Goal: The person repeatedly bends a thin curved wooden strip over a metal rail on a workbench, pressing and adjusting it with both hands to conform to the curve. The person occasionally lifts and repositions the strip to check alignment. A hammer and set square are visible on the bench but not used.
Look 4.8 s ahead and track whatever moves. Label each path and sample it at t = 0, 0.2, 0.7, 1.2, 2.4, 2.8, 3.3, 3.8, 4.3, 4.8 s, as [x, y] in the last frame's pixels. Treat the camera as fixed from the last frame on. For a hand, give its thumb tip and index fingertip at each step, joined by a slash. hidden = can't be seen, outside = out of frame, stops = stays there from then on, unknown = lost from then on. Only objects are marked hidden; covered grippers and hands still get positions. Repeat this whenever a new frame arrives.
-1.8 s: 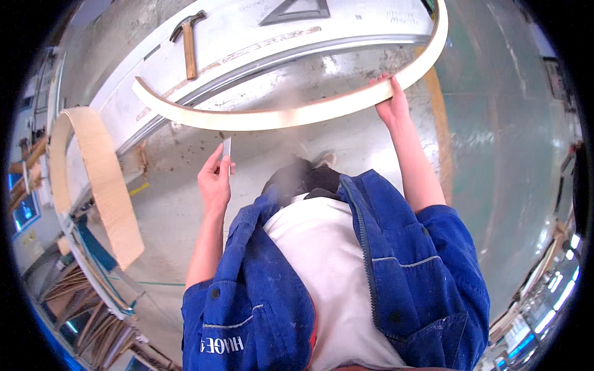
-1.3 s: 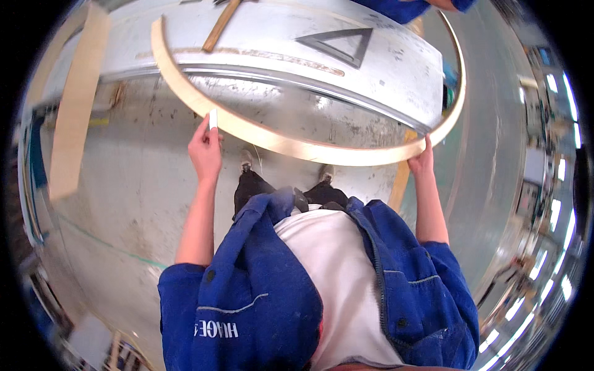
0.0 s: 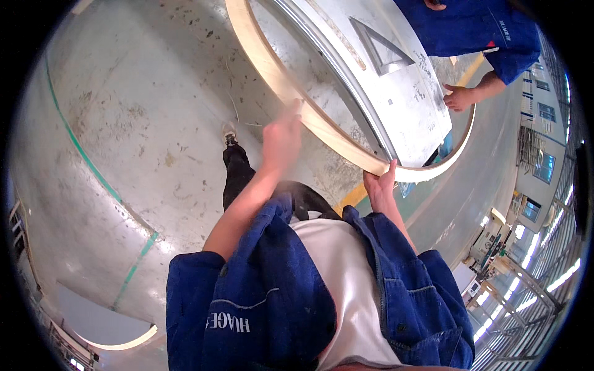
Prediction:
curved wooden strip: [334, 137] [332, 136] [305, 127] stops
small metal blade: [296, 107] [286, 100] [240, 25] [250, 31] [262, 53] [246, 43] [227, 63] [175, 115] [178, 64] [201, 17]
thin wood shaving: hidden hidden hidden hidden [356, 124] [386, 216] [375, 231] hidden hidden hidden
left hand: [299, 117]/[297, 101] [284, 108]/[280, 93] [237, 29]/[233, 35] [243, 35]/[239, 41] [255, 59]/[255, 65] [240, 46]/[240, 52] [226, 63]/[228, 65] [173, 114]/[174, 117] [171, 66]/[171, 67] [191, 21]/[194, 19]
right hand: [396, 161]/[380, 157] [396, 161]/[380, 155] [306, 120]/[312, 114] [266, 26]/[257, 13] [355, 121]/[349, 121] [426, 204]/[422, 201] [396, 225]/[393, 223] [364, 203]/[361, 205] [303, 192]/[299, 192] [287, 117]/[292, 116]

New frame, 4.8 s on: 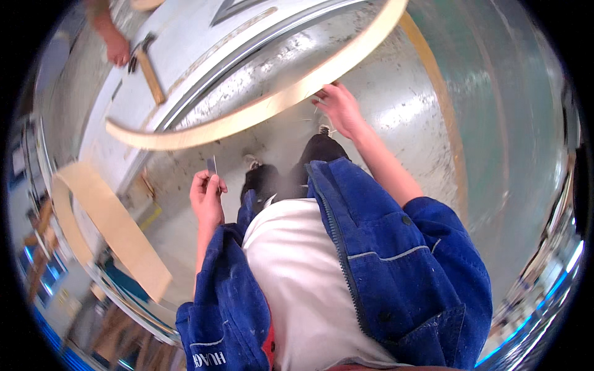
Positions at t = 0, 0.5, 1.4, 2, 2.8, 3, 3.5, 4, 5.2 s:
curved wooden strip: [302, 90] [338, 106] [377, 78] [367, 76] [343, 83] [342, 85] [332, 87] [345, 103] [331, 102]
small metal blade: [212, 166] [218, 139] hidden hidden hidden hidden hidden hidden hidden
left hand: [215, 175]/[213, 172] [214, 151]/[217, 131] [318, 59]/[328, 46] [299, 67]/[311, 56] [247, 99]/[267, 85] [232, 107]/[258, 92] [184, 132]/[215, 113] [260, 97]/[278, 81] [220, 111]/[245, 97]
right hand: [325, 88]/[323, 80] [299, 70]/[298, 68] [354, 38]/[334, 25] [340, 34]/[322, 27] [338, 31]/[320, 26] [343, 32]/[323, 23] [345, 31]/[325, 22] [320, 48]/[304, 42] [316, 44]/[301, 43]

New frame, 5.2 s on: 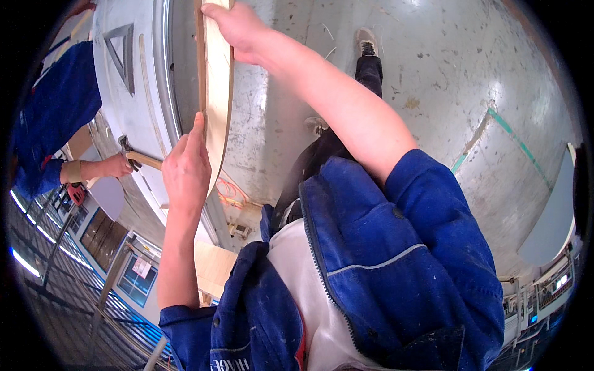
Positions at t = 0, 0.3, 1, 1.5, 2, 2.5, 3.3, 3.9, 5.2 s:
curved wooden strip: [217, 46] [216, 52] [221, 55] [230, 20] [236, 26] [235, 28] [234, 26] [233, 24] [234, 17]
left hand: [196, 144]/[200, 113] [197, 159]/[200, 127] [195, 184]/[198, 158] [211, 139]/[195, 120] [213, 126]/[207, 119] [219, 115]/[215, 110] [220, 109]/[214, 94] [219, 108]/[212, 94] [231, 102]/[224, 86]
right hand: [203, 8]/[201, 20] [203, 6]/[195, 21] [205, 5]/[198, 19] [216, 36]/[213, 36] [216, 58]/[226, 44] [221, 59]/[221, 46] [222, 62]/[219, 52] [220, 53]/[219, 47] [228, 58]/[234, 43]

